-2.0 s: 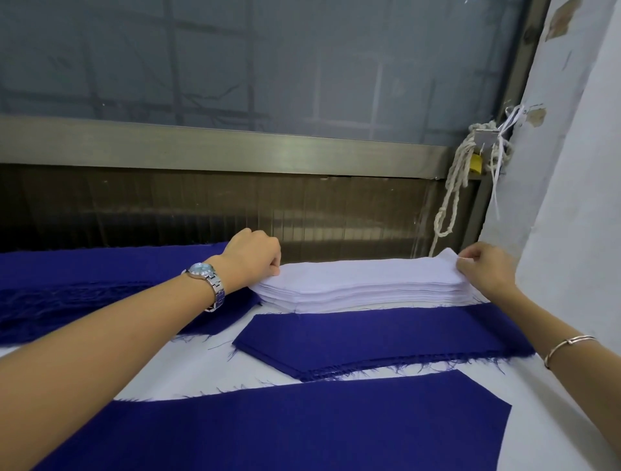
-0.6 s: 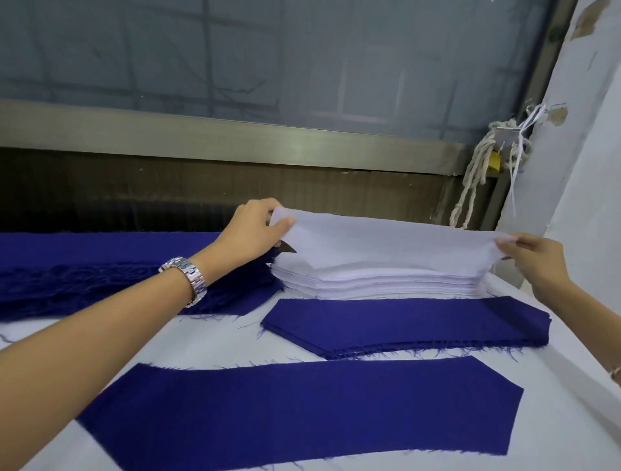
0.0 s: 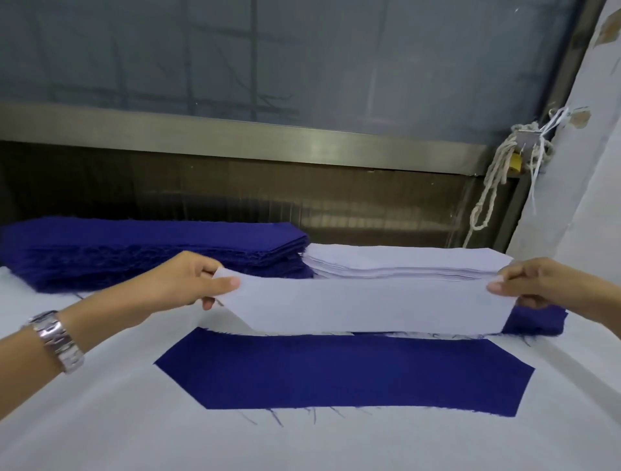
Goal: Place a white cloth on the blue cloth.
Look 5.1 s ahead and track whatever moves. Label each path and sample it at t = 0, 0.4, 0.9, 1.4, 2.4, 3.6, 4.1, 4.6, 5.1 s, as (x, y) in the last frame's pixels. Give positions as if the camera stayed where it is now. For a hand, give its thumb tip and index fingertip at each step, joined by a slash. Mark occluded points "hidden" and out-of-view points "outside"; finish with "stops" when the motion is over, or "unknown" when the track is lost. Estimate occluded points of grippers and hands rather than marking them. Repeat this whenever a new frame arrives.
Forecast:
white cloth piece: (367, 306) (350, 361) (349, 368) (349, 369) (336, 369) stops
left hand: (242, 279)/(235, 294) (212, 336)/(167, 349) (212, 345)/(163, 349) (214, 341)/(167, 351) (198, 298)/(172, 317) (326, 239)/(321, 245) (328, 242)/(321, 243) (325, 241)/(325, 239) (324, 240)/(335, 233)
right hand: (488, 291)/(507, 302) (484, 342)/(495, 345) (484, 352)/(498, 353) (482, 351)/(493, 353) (500, 319)/(509, 328) (496, 254)/(501, 265) (501, 251)/(496, 252) (509, 252)/(503, 251) (518, 263)/(508, 256)

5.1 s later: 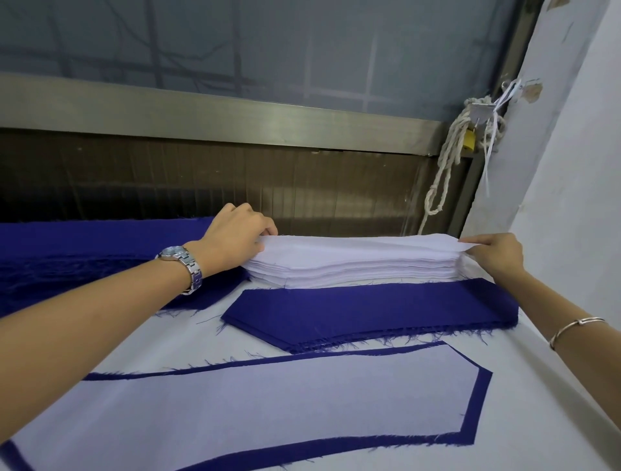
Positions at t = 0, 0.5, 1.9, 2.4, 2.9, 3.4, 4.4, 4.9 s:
white cloth piece: (361, 249) (359, 224) (296, 386) (297, 383) (297, 381) (300, 379) (305, 376) (306, 372)
left hand: (264, 235)/(277, 225) (263, 197)/(263, 201) (84, 390)/(49, 403) (86, 385)/(35, 407) (92, 388)/(1, 432) (92, 388)/outside (76, 392)/(36, 420) (55, 375)/outside
right hand: (473, 248)/(463, 241) (481, 235)/(470, 230) (457, 364)/(458, 356) (444, 351)/(472, 351) (442, 356)/(467, 355) (440, 353)/(461, 346) (442, 344)/(465, 343) unknown

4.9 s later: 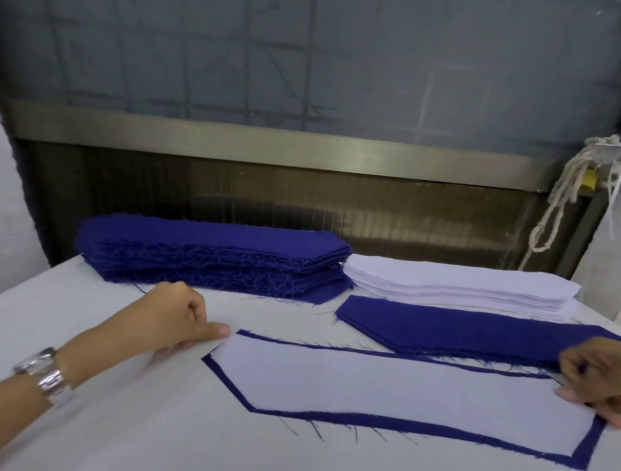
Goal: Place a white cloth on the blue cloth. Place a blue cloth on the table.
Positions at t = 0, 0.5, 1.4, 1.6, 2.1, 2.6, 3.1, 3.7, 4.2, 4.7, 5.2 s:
blue cloth piece: (213, 236) (213, 236) (213, 236) (215, 232) (217, 233) (222, 228) (219, 213) (351, 302) (399, 378) (396, 391) (394, 391)
left hand: (230, 329)/(197, 333) (174, 227)/(171, 230) (133, 215)/(134, 216) (128, 217)/(134, 218) (133, 219)/(134, 218) (129, 225)/(153, 197) (118, 183)/(114, 181) (207, 263)/(202, 275) (236, 328)/(237, 340) (236, 335)/(221, 352) (238, 342)/(215, 356)

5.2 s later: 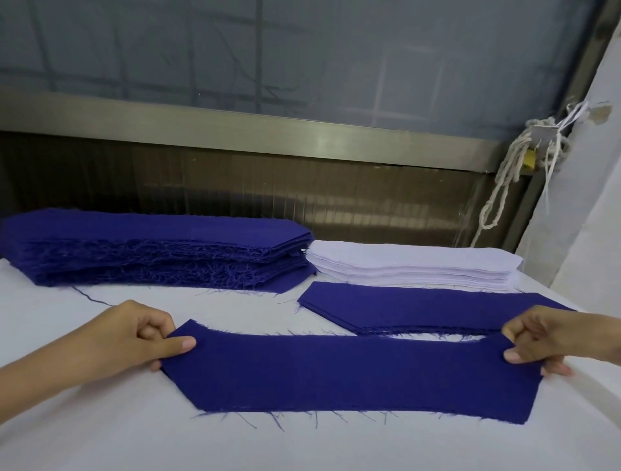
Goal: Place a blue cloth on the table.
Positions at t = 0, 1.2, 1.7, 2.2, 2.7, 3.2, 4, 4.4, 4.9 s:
blue cloth piece: (352, 373) (352, 372) (351, 374) (349, 376) (392, 308) (435, 304) (429, 307) stops
left hand: (193, 340)/(169, 357) (202, 353)/(178, 344) (200, 322)/(192, 333) (194, 352)/(187, 364) (240, 305)/(239, 314) (322, 284)/(307, 292) (318, 284)/(311, 288) (317, 286)/(313, 289) (314, 285)/(298, 280)
right hand: (499, 354)/(522, 349) (504, 364)/(512, 360) (499, 357)/(491, 353) (505, 362)/(487, 354) (540, 304)/(547, 306) (554, 298)/(563, 304) (552, 301)/(563, 314) (557, 307)/(567, 320) (559, 312)/(574, 326)

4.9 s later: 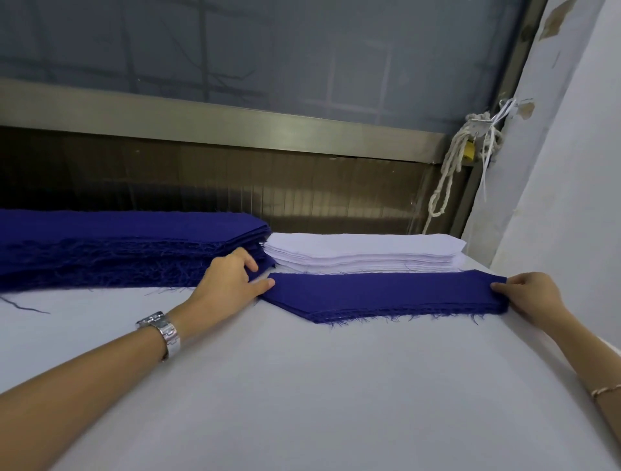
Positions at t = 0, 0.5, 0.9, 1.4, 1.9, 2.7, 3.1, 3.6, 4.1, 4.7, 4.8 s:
blue cloth piece: (116, 225) (116, 225) (116, 225) (116, 225) (91, 223) (113, 224) (119, 219) (142, 202) (257, 305) (288, 364) (288, 363)
left hand: (272, 278)/(255, 273) (157, 216)/(150, 218) outside outside outside outside outside outside/(5, 167) (65, 303)/(77, 308) unknown
right hand: (495, 289)/(507, 301) (397, 254)/(396, 250) (288, 222)/(283, 228) (244, 215)/(254, 228) (244, 217)/(252, 224) (244, 211)/(243, 204) (256, 214)/(245, 209) (309, 201)/(307, 202) (404, 292)/(427, 292) (430, 336)/(447, 326) (432, 336)/(446, 326)

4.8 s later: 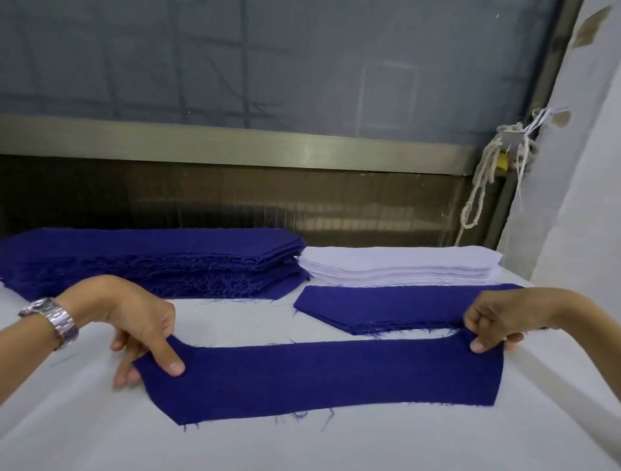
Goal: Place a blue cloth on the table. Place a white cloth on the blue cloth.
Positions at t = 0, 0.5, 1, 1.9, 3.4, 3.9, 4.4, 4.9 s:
right hand: (472, 350)/(487, 340) (479, 350)/(493, 339) (491, 255)/(491, 265) (486, 253)/(489, 260) (482, 243)/(483, 234) (491, 248)/(490, 249) (504, 246)/(500, 252) (497, 240)/(495, 245)

